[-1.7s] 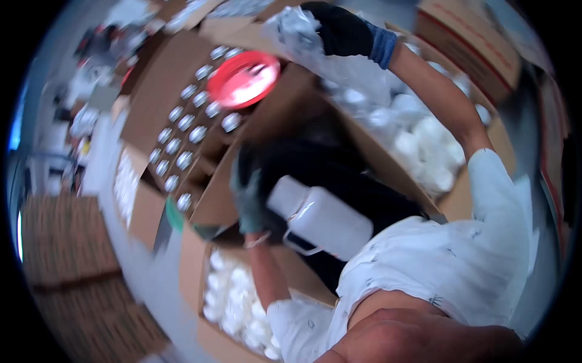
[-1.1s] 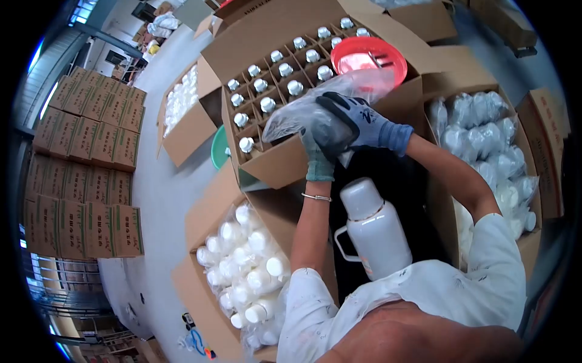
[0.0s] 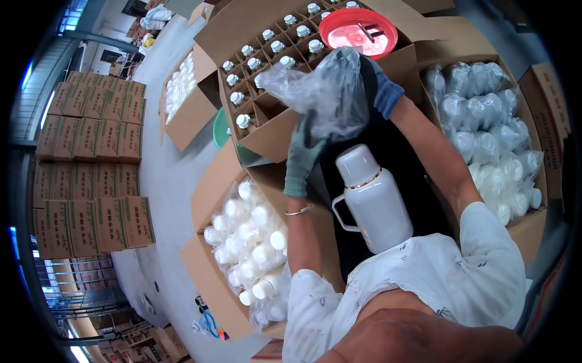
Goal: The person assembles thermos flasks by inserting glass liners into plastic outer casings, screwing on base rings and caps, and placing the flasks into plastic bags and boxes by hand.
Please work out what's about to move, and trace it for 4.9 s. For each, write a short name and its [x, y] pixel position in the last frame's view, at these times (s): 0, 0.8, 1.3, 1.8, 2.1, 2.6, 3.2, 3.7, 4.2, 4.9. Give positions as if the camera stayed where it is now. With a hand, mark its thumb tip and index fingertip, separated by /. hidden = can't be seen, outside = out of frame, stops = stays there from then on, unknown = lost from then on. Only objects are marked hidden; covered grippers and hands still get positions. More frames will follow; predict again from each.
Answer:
clear plastic bag: [326, 93] [319, 104] [354, 153] [372, 198] [354, 222] [264, 309] [257, 320] stops
grey-white thermos flask: [373, 201] [373, 201] [373, 201] [376, 204] [366, 213] [266, 306] [258, 319] stops
cream thermos casing: [271, 284] [271, 284] [271, 284] [271, 284] [271, 284] [271, 284] [271, 284] [271, 284] [275, 236] [363, 195]
cream cup cap: [262, 289] [262, 289] [262, 289] [262, 289] [262, 289] [262, 289] [262, 289] [262, 289] [268, 205] [285, 45]
left hand: [322, 135]/[310, 117] [294, 132]/[296, 120] [329, 189]/[328, 175] [347, 267]/[348, 250] [337, 231]/[327, 221] [290, 310]/[285, 308] [263, 299]/[265, 301] [268, 296]/[267, 297] [263, 280]/[248, 275] [317, 204]/[303, 181]
right hand: [342, 64]/[336, 61] [343, 107]/[335, 81] [403, 175]/[397, 156] [427, 241]/[420, 226] [421, 239]/[412, 222] [344, 258]/[328, 256] [345, 253]/[328, 252] [350, 256]/[330, 253] [269, 273]/[228, 221] [286, 57]/[281, 37]

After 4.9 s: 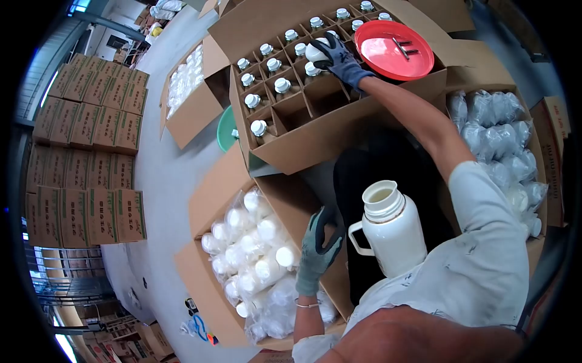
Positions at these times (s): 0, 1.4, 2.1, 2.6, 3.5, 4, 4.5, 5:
cream thermos casing: [393, 232] [393, 232] [396, 231] [391, 219] stops
cream base ring with black plug: hidden [396, 196] [397, 201] [382, 192] [307, 149] [299, 94] [306, 89] [306, 89]
silver glass liner: [261, 131] [261, 131] [261, 131] [261, 131] [261, 131] [261, 131] [249, 130] [348, 150]
left hand: [346, 234]/[333, 208] [337, 218]/[351, 203] [356, 206]/[357, 191] [331, 213]/[328, 195] [292, 166]/[291, 150] [313, 170]/[307, 154] [263, 175]/[263, 160] [327, 149]/[311, 125]
right hand: [317, 63]/[314, 41] [434, 182]/[421, 171] [408, 205]/[397, 187] [429, 169]/[419, 148] [321, 156]/[298, 141] [293, 99]/[289, 84] [248, 129]/[234, 122] [410, 182]/[399, 147]

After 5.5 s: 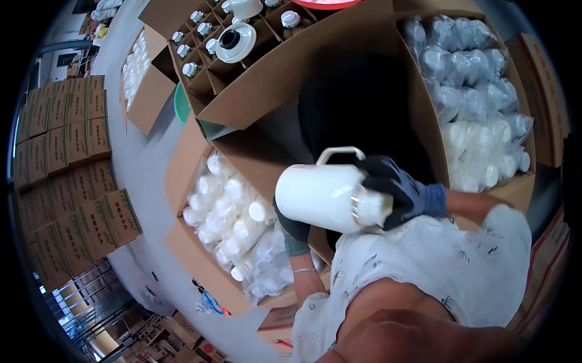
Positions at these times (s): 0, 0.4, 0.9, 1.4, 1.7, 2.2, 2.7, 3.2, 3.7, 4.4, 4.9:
cream thermos casing: [329, 195] [301, 175] [285, 160] [304, 145] [345, 154] stops
cream base ring with black plug: [235, 43] [235, 43] [235, 43] [235, 43] [235, 43] [232, 40] [287, 42] [283, 66] [284, 54] [272, 60] [321, 118]
silver glass liner: [290, 126] [304, 150] [277, 122] [318, 134] [339, 141] stops
left hand: [305, 198]/[285, 182] [303, 196]/[285, 177] [309, 182]/[295, 169] [269, 147]/[265, 133] [320, 97]/[308, 90] [220, 45]/[211, 39] [313, 70]/[291, 39] [228, 70]/[270, 45] [312, 89]/[299, 54] [243, 72]/[261, 42] [326, 147]/[321, 105]
right hand: [381, 224]/[363, 176] [327, 191]/[276, 129] [281, 165]/[250, 102] [372, 174]/[364, 137] [388, 139]/[384, 121] [283, 44]/[243, 29] [300, 34]/[276, 23] [308, 70]/[282, 64] [292, 49]/[262, 48] [287, 67]/[255, 41] [349, 75]/[335, 67]

